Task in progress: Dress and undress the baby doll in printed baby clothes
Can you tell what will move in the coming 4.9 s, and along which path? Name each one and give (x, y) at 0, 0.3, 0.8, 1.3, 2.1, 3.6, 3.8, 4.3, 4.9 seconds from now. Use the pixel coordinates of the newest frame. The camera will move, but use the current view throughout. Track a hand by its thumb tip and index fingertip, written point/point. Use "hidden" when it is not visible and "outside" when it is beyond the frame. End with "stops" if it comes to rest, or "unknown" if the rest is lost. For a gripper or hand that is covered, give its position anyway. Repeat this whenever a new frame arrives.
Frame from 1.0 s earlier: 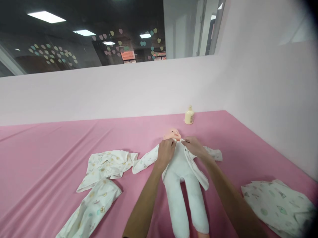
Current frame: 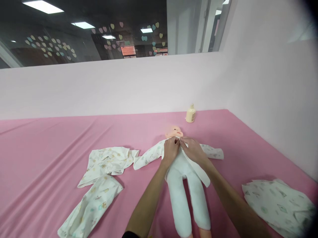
left hand: (178, 141)/(178, 146) (178, 141)/(176, 146) (176, 141)/(174, 143) (175, 140)/(174, 142) (177, 141)/(176, 145) (180, 158)/(180, 160) (182, 160)/(181, 161) (180, 165)/(183, 166) (180, 166)/(183, 167)
right hand: (182, 141)/(179, 145) (181, 143)/(177, 145) (181, 148)/(174, 141) (180, 149)/(174, 141) (180, 146)/(176, 147) (189, 155)/(189, 159) (192, 157)/(194, 163) (185, 150)/(183, 152) (188, 149)/(185, 149)

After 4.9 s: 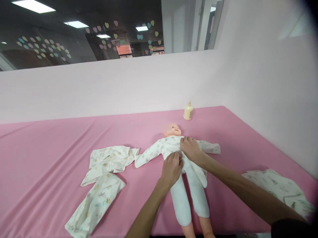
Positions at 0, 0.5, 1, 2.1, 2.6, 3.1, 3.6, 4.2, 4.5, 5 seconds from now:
left hand: (179, 161)/(182, 162) (182, 158)/(182, 154) (180, 147)/(179, 150) (177, 144)/(178, 146) (177, 138)/(175, 137) (173, 136)/(172, 137) (170, 134)/(171, 134) (172, 134)/(174, 133) (175, 135)/(177, 134) (176, 136)/(179, 136)
right hand: (186, 145)/(184, 145) (184, 145)/(186, 148) (185, 144)/(185, 147) (183, 142)/(185, 146) (185, 133)/(190, 135) (183, 134)/(188, 137) (183, 134)/(187, 137) (181, 132)/(184, 137) (180, 133)/(179, 136) (179, 135)/(175, 135)

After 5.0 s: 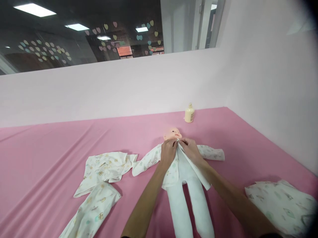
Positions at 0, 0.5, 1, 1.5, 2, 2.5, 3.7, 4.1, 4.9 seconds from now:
left hand: (176, 142)/(180, 142) (174, 140)/(179, 142) (174, 141)/(178, 143) (173, 142)/(175, 143) (173, 142)/(173, 137) (174, 141)/(174, 138) (176, 147)/(180, 149) (176, 151)/(176, 148) (170, 154)/(172, 153)
right hand: (179, 141)/(176, 141) (176, 146)/(173, 140) (176, 146)/(171, 142) (178, 149)/(175, 140) (178, 150)/(174, 143) (180, 155)/(175, 146) (179, 148)/(176, 150) (181, 151)/(179, 145) (184, 154)/(181, 153)

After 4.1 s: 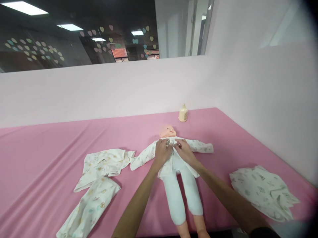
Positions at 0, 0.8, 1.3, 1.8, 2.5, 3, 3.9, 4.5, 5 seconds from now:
left hand: (170, 145)/(171, 142) (165, 148)/(168, 147) (164, 144)/(165, 141) (166, 143)/(169, 143) (168, 143)/(171, 141) (169, 145)/(172, 143) (169, 144)/(174, 144) stops
right hand: (175, 144)/(173, 140) (177, 147)/(175, 147) (177, 145)/(179, 147) (176, 144)/(177, 147) (176, 142)/(174, 145) (173, 143)/(169, 144) (174, 151)/(170, 139) stops

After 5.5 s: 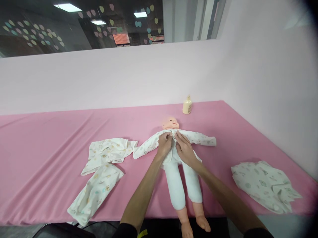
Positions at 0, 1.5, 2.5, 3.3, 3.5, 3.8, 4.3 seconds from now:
right hand: (179, 144)/(173, 134) (183, 148)/(180, 151) (181, 159)/(177, 147) (183, 159)/(176, 148) (184, 158)/(177, 147) (182, 156)/(178, 144) (181, 155)/(178, 143)

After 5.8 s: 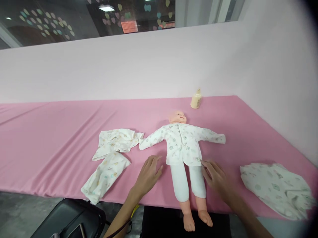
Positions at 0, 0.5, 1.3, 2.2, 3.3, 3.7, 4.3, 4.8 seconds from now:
white baby pants with green print: (276, 189) (279, 182) (248, 182) (226, 174) (263, 183) (251, 176) hidden hidden
left hand: (160, 167)/(162, 158) (132, 171)/(131, 165) (236, 194)/(220, 164) (198, 148)/(197, 145) (190, 138)/(195, 127) (185, 134)/(200, 131) (237, 179)/(244, 160) (182, 118)/(167, 134)
right hand: (206, 170)/(200, 163) (249, 182)/(257, 174) (235, 173)/(224, 161) (246, 174)/(257, 155) (225, 183)/(223, 140) (246, 153)/(232, 144) (298, 118)/(268, 114) outside

